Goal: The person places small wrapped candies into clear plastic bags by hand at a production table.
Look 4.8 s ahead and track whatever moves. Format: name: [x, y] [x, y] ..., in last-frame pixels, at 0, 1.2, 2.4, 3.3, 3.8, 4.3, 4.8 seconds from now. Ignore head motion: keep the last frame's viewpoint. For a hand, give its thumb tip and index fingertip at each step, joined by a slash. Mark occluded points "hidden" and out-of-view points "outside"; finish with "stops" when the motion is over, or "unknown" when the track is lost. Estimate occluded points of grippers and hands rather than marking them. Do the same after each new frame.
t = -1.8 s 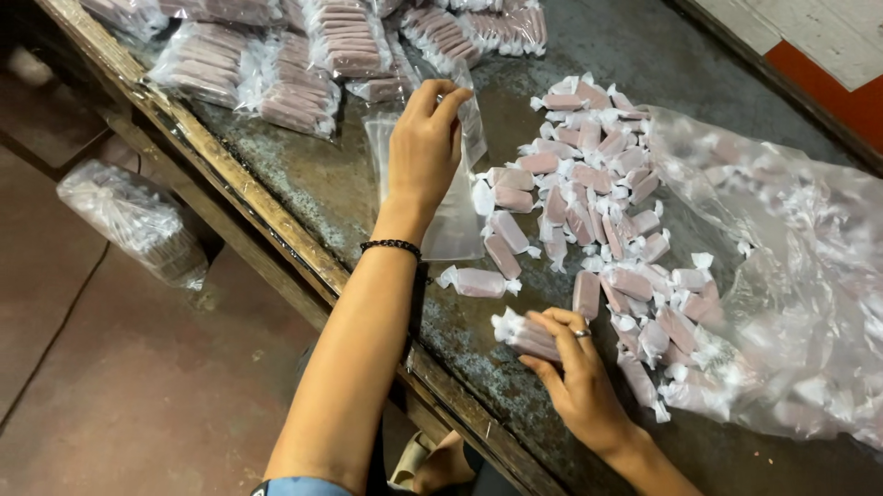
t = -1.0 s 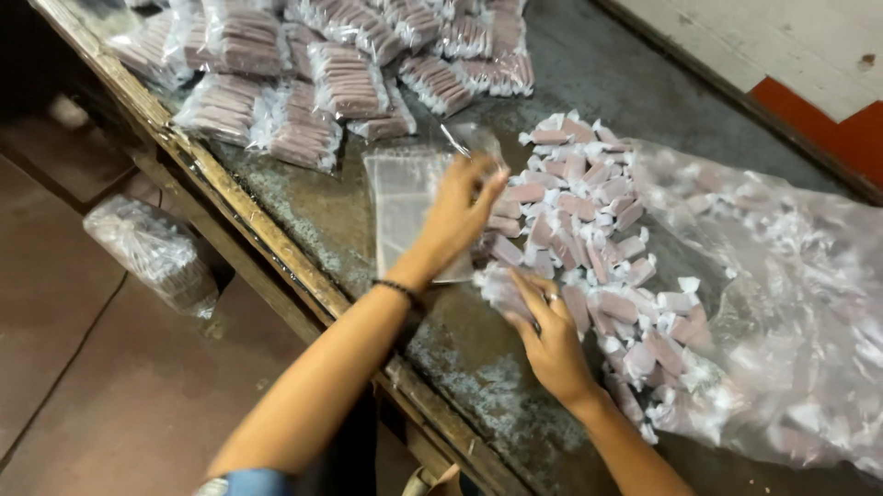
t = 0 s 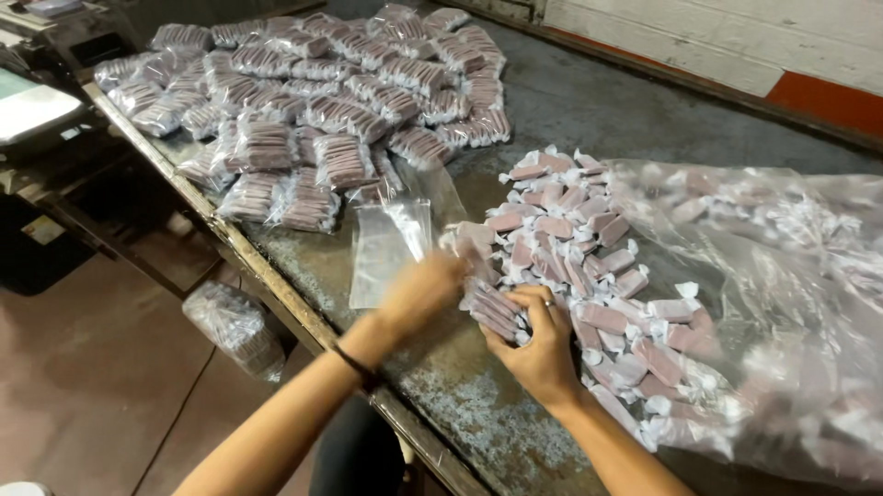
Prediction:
small clear plastic bag: [430, 214] [474, 281] [504, 321] [482, 323] [488, 331] [419, 287] [387, 273]
bunch of wrapped pink candies: [498, 311] [516, 313] [505, 322] [477, 324] [475, 332] [406, 300] [381, 297]
left hand: [450, 265]/[460, 244] [477, 292]/[437, 263] [482, 290]/[493, 311] [472, 283]/[466, 315] [476, 335]/[483, 327] [413, 284]/[418, 285] [362, 266]/[377, 268]
right hand: [486, 327]/[508, 300] [501, 331]/[531, 295] [492, 347]/[519, 301] [485, 350]/[499, 302] [508, 330]/[511, 314] [549, 307]/[556, 315] [561, 344]/[575, 340]

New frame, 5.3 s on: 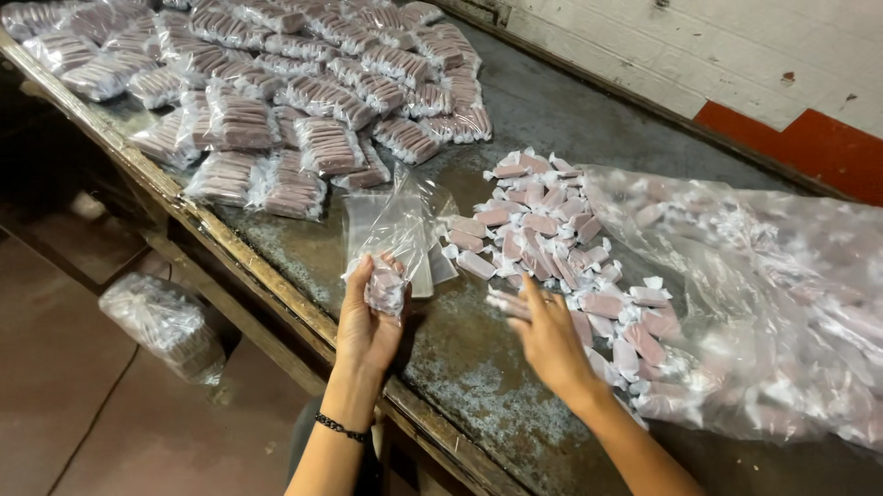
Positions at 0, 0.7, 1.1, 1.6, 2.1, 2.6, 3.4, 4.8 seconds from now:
small clear plastic bag: [390, 262] [394, 261] [393, 264] [391, 261] [391, 263] [390, 261] [428, 260] [498, 239]
bunch of wrapped pink candies: [385, 288] [388, 287] [385, 290] [384, 288] [384, 288] [385, 287] [420, 270] [483, 246]
bunch of wrapped pink candies: [510, 304] [516, 279] [555, 265] [521, 321] [510, 307] [507, 311] [462, 317] [583, 255]
left hand: [369, 255]/[378, 256] [372, 256]/[382, 257] [371, 254]/[382, 256] [369, 256]/[381, 257] [370, 255]/[381, 256] [371, 255]/[379, 259] [435, 246]/[426, 257] [484, 215]/[485, 222]
right hand: [514, 327]/[516, 282] [514, 294]/[518, 281] [559, 283]/[556, 266] [515, 344]/[511, 317] [509, 332]/[506, 289] [499, 329]/[514, 290] [456, 339]/[458, 312] [557, 272]/[593, 245]

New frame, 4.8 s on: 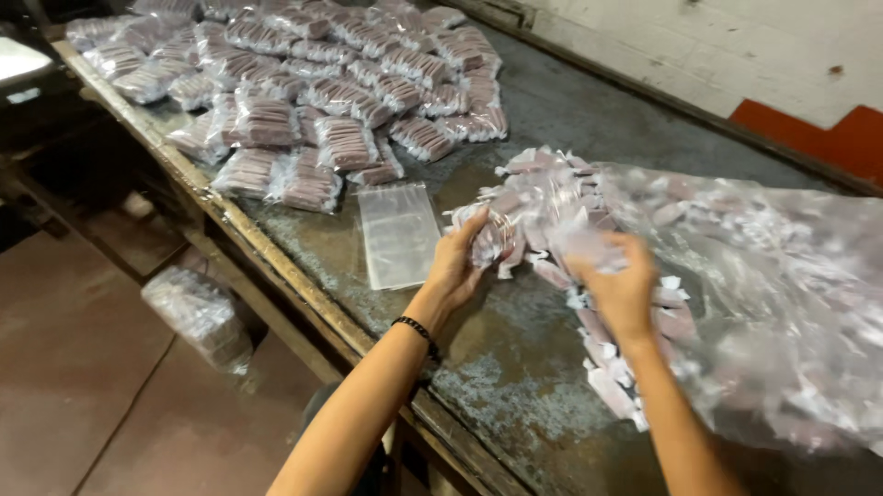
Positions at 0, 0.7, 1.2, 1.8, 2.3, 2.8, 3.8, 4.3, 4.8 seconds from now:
small clear plastic bag: [504, 234] [544, 270] [542, 284] [557, 270] [540, 277] [554, 321] [496, 243] stops
bunch of wrapped pink candies: [488, 241] [519, 277] [517, 288] [529, 275] [521, 283] hidden hidden hidden hidden
bunch of wrapped pink candies: [590, 252] [589, 264] [573, 291] [579, 266] [560, 274] hidden hidden hidden hidden
bunch of wrapped pink candies: hidden hidden hidden hidden hidden hidden [598, 360] [546, 357] [540, 363]
left hand: [489, 210]/[492, 218] [549, 257]/[548, 261] [546, 277]/[545, 271] [538, 269]/[547, 249] [539, 269]/[547, 249] [552, 288]/[568, 271] [485, 215]/[481, 215] stops
right hand: [564, 268]/[601, 242] [575, 299]/[584, 247] [586, 336]/[574, 299] [610, 264]/[619, 217] [615, 251]/[595, 233] [586, 256]/[583, 262] [604, 375]/[609, 346] [570, 372]/[575, 360] [546, 379]/[550, 369]

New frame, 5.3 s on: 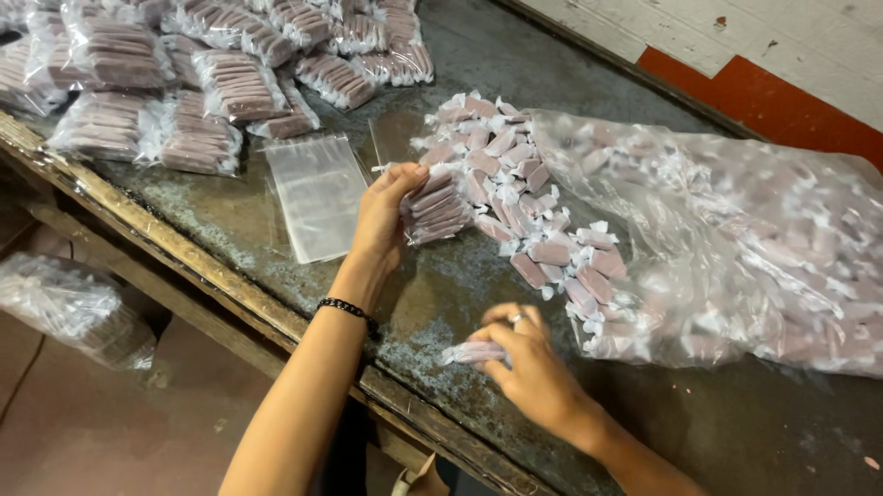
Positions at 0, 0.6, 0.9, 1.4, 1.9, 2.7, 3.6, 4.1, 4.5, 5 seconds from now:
small clear plastic bag: [433, 204] [433, 204] [432, 219] [452, 248] [467, 295] [472, 315] [474, 303] [462, 297] [482, 287] [493, 296]
bunch of wrapped pink candies: [477, 353] [518, 275] [495, 246] [500, 240] [562, 259] [529, 299] [501, 277] hidden hidden hidden
left hand: [424, 170]/[416, 170] [422, 172]/[415, 172] [434, 181]/[428, 189] [448, 178]/[459, 209] [501, 227]/[497, 259] [516, 287]/[501, 299] [512, 265]/[512, 272] [504, 238]/[505, 213] [494, 249]/[497, 193] [511, 250]/[506, 224]
right hand: [479, 362]/[475, 342] [520, 297]/[531, 261] [504, 270]/[503, 246] [485, 266]/[489, 227] [565, 299]/[553, 253] [536, 328]/[506, 276] [527, 271]/[512, 235] [511, 254]/[496, 249] [502, 270]/[499, 221] [516, 249]/[505, 234]

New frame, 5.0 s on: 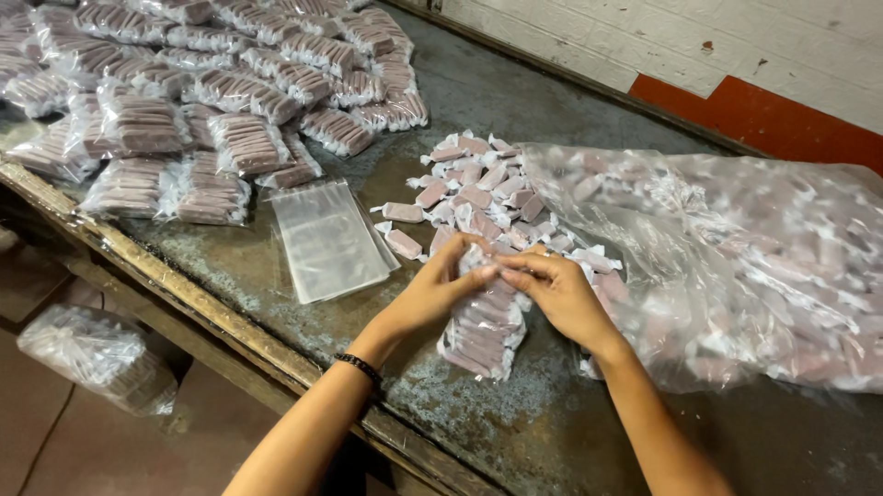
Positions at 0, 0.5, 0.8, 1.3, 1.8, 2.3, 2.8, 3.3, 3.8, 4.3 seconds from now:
small clear plastic bag: [483, 322] [462, 295] [444, 305] [438, 291] [446, 308] [434, 288] [431, 293] [427, 296] [455, 302] [449, 317]
left hand: [496, 277]/[491, 253] [449, 230]/[446, 245] [467, 236]/[440, 205] [423, 214]/[454, 246] [453, 230]/[461, 227] [425, 216]/[436, 239] [418, 221]/[434, 248] [426, 220]/[436, 249] [474, 257]/[488, 242] [446, 334]/[450, 351]
right hand: [502, 276]/[491, 262] [437, 312]/[485, 258] [468, 280]/[479, 264] [452, 291]/[462, 264] [485, 276]/[479, 268] [445, 316]/[464, 275] [454, 311]/[448, 290] [457, 300]/[439, 297] [509, 251]/[493, 251] [512, 332]/[518, 336]

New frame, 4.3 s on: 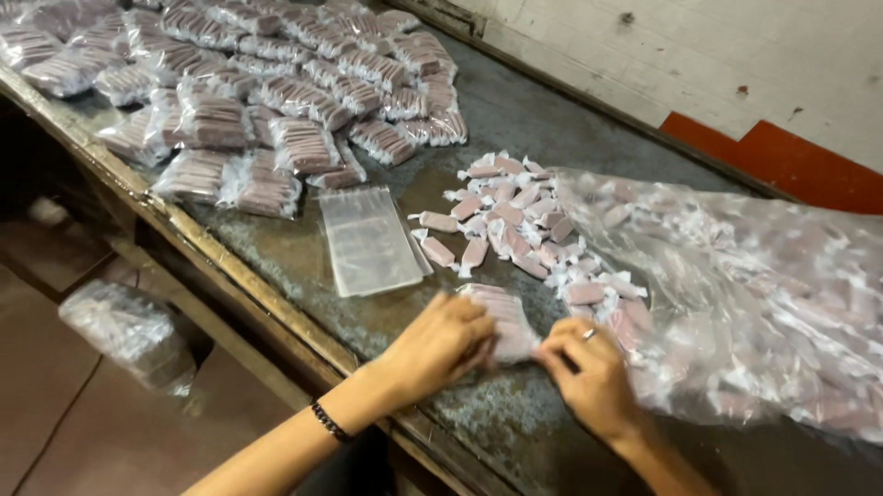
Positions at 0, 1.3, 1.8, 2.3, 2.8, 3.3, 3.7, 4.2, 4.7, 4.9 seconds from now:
small clear plastic bag: [497, 322] [434, 266] [271, 66] [284, 66] stops
small clear plastic bag: [370, 241] [370, 241] [370, 241] [395, 257] [470, 205] [445, 209] [452, 195] [461, 197] stops
bunch of wrapped pink candies: hidden hidden hidden hidden hidden [581, 376] [619, 394] [533, 390] [544, 416] [539, 394]
large clear sack of candies: [738, 303] [738, 303] [738, 303] [738, 303] [814, 310] [744, 297] stops
left hand: [478, 344]/[481, 360] [424, 250]/[432, 243] [256, 53]/[207, 48] [369, 277]/[373, 281] [462, 181]/[460, 174] [432, 185]/[436, 188] [441, 174]/[424, 186] [441, 176]/[448, 165] stops

